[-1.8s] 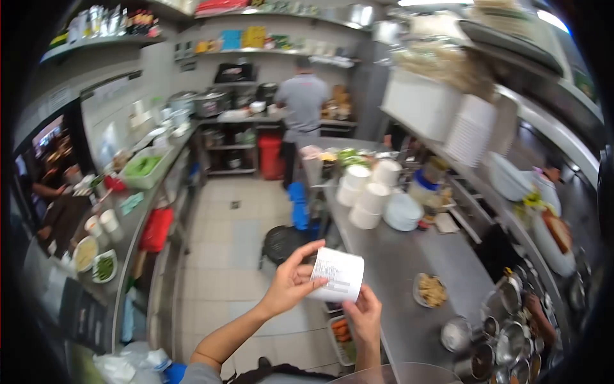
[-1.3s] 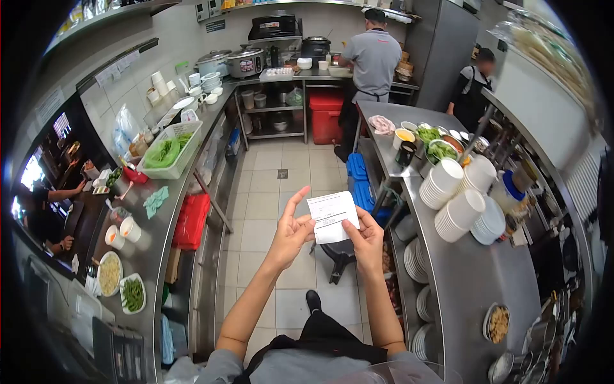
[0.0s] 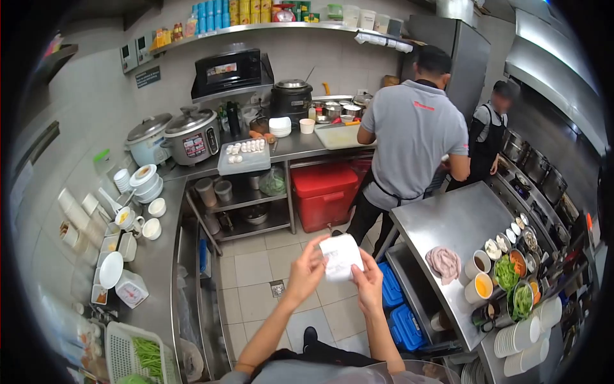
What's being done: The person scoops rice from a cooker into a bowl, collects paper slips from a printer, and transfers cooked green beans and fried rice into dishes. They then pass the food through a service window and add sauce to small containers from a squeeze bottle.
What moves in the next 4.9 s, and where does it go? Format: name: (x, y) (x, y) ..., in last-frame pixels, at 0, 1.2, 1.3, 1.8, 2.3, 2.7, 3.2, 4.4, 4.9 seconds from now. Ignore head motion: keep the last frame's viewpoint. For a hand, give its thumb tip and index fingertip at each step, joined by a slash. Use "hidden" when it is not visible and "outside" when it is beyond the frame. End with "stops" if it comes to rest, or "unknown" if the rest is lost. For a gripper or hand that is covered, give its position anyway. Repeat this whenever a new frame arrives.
white paper order slips: (341, 257) (303, 123) (304, 126) (325, 127) (335, 128) hidden hidden hidden hidden
left hand: (327, 260)/(325, 237) (294, 117)/(298, 118) (298, 122)/(298, 122) (304, 126)/(300, 122) (279, 152)/(277, 149) (269, 156)/(264, 158) (235, 272)/(222, 264) unknown
right hand: (352, 266)/(355, 251) (322, 122)/(324, 121) (315, 124)/(317, 121) (327, 130)/(327, 126) (337, 128)/(338, 125) (257, 182)/(259, 190) (185, 263)/(199, 293) unknown

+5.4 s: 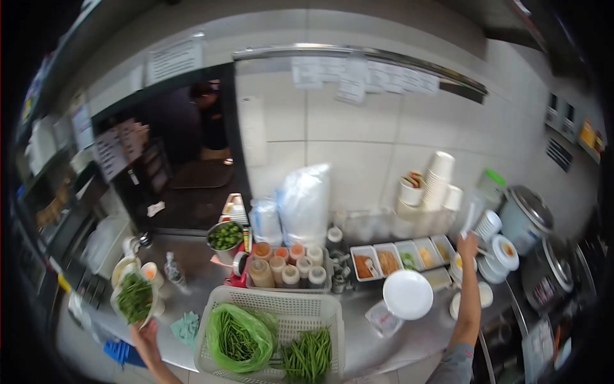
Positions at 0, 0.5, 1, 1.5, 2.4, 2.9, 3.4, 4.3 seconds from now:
white square dish of cooked green beans: (134, 298) (232, 313) (216, 333) (133, 348) (151, 335) (158, 326) (160, 326) (159, 321)
metal tongs: hidden (483, 251) (483, 234) (401, 293) (155, 327) (157, 324) (148, 331) (151, 326)
left hand: (132, 323)/(140, 317) (221, 342)/(225, 330) (215, 354)/(216, 340) (147, 366)/(145, 353) (155, 353)/(157, 346) (159, 344)/(160, 337) (150, 332)/(160, 334) (149, 315)/(153, 308)
right hand: (458, 236)/(468, 233) (466, 240)/(467, 241) (491, 225)/(495, 224) (395, 302)/(400, 280) (161, 338)/(163, 334) (167, 338)/(169, 335) (157, 346)/(161, 341) (160, 342)/(170, 339)

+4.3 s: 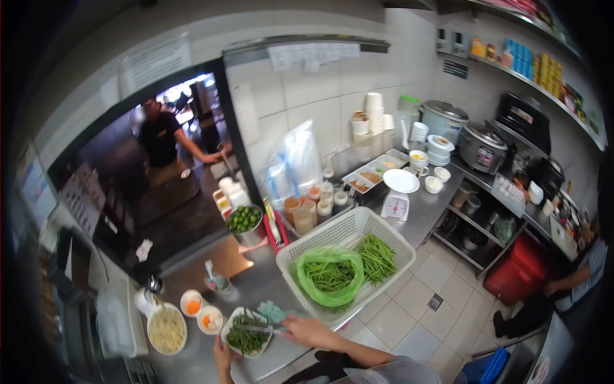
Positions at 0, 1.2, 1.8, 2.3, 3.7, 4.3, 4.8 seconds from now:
metal tongs: (259, 328) (249, 341) (251, 329) (241, 329) (256, 324) (236, 329) (274, 258)
left hand: (226, 342)/(223, 334) (235, 352)/(231, 345) (235, 352)/(231, 344) (235, 352)/(231, 344) (234, 352)/(231, 344) (238, 355)/(233, 347) (229, 343)/(220, 336)
right hand: (282, 333)/(285, 323) (268, 342)/(263, 335) (267, 329)/(258, 319) (254, 319)/(253, 317) (254, 305)/(254, 305) (237, 312)/(239, 310) (304, 254)/(292, 249)

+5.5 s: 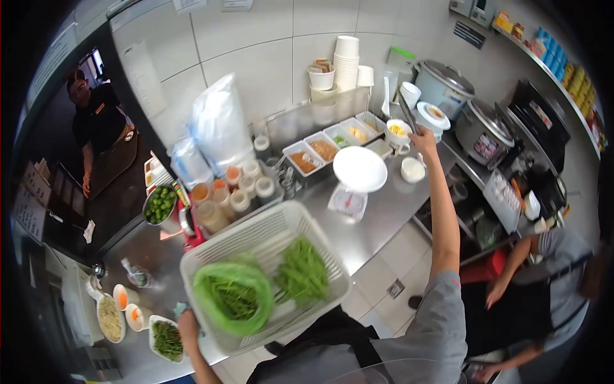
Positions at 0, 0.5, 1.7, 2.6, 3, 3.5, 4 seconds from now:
teal cleaning cloth: (182, 311) (180, 307) (175, 311) (163, 313) (160, 315) stops
left hand: (192, 316)/(193, 316) (192, 312)/(191, 311) (146, 338)/(144, 336) (151, 340)/(151, 339) (154, 346)/(154, 345) (155, 339)/(155, 334) (156, 342)/(156, 337)
right hand: (408, 135)/(411, 127) (410, 123)/(406, 115) (156, 284)/(157, 282) (157, 318)/(156, 319) (161, 314)/(159, 318) (164, 319)/(162, 324) (167, 318)/(165, 321)

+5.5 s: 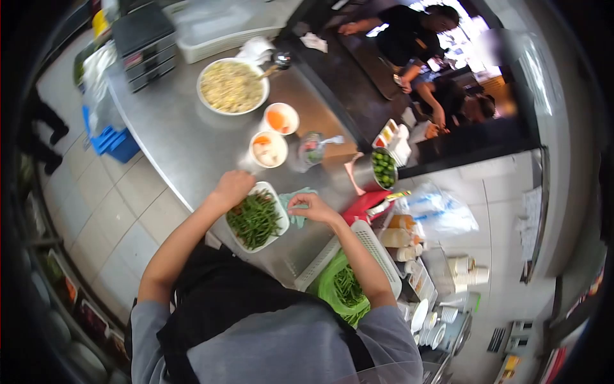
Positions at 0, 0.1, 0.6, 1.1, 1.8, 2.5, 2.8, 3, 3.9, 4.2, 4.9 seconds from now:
white square dish of cooked green beans: (256, 217) (257, 219) (255, 217) (251, 217) (255, 212) (257, 207) (257, 206) (257, 206) (337, 102) (349, 105) (393, 74)
teal cleaning cloth: (297, 204) (299, 206) (317, 207) (294, 219) (292, 216) (294, 219) (283, 239) (282, 239) (288, 228) stops
left hand: (250, 188)/(249, 183) (265, 192)/(266, 178) (259, 177)/(259, 176) (235, 192)/(232, 192) (227, 203)/(232, 189) (231, 214)/(233, 193) (234, 217)/(232, 195) (235, 216)/(232, 193) (331, 102)/(329, 98) (350, 106)/(346, 101) (211, 107)/(199, 99)
right hand: (293, 212)/(292, 208) (299, 209)/(299, 203) (327, 207)/(332, 203) (284, 230)/(287, 227) (288, 232)/(285, 226) (284, 232)/(282, 225) (271, 246)/(271, 239) (272, 242)/(272, 236) (306, 229)/(307, 222) (309, 231)/(310, 225) (302, 219)/(319, 219)

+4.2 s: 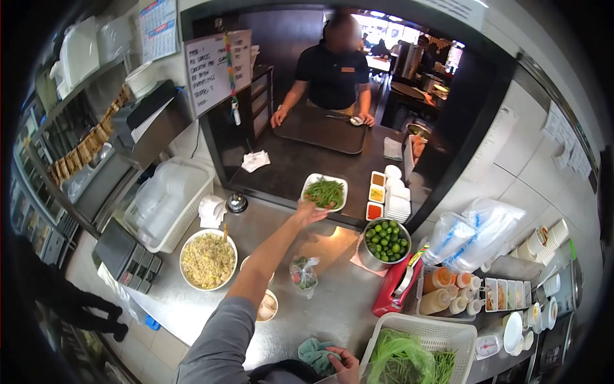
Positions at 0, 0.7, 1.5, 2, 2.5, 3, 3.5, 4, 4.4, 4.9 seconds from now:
white square dish of cooked green beans: (324, 193) (339, 130) stops
white bowl of fried rice: (208, 260) (208, 260) (246, 207) (291, 175) (297, 120) stops
squeeze bottle of brown sauce: (436, 300) (436, 300) (436, 300) (436, 300) (450, 323) (282, 324) (280, 331) (282, 330) (283, 307) (274, 297)
paper cup with orange and white food: (258, 270) (258, 270) (258, 270) (258, 270) (258, 270) (258, 270) (258, 270) (251, 274) (253, 284) (244, 280)
paper cup with orange and white food: (266, 305) (266, 305) (266, 305) (266, 305) (266, 305) (261, 307) (259, 316) stops
left hand: (318, 203)/(313, 198) (199, 290)/(191, 283) (226, 230)/(236, 223) (282, 192)/(285, 183) (250, 251)/(253, 247) (248, 302)/(247, 304) (241, 280)/(241, 281) (238, 278)/(237, 278) (239, 288)/(235, 287) (229, 283)/(230, 282)
right hand: (329, 355)/(329, 349) (325, 342)/(342, 334) (340, 331)/(362, 319) (442, 309)/(461, 310) (456, 313)/(477, 307) (292, 333)/(289, 313) (277, 342)/(287, 320) (282, 341)/(299, 317) (278, 309)/(276, 289) (261, 310)/(279, 287)

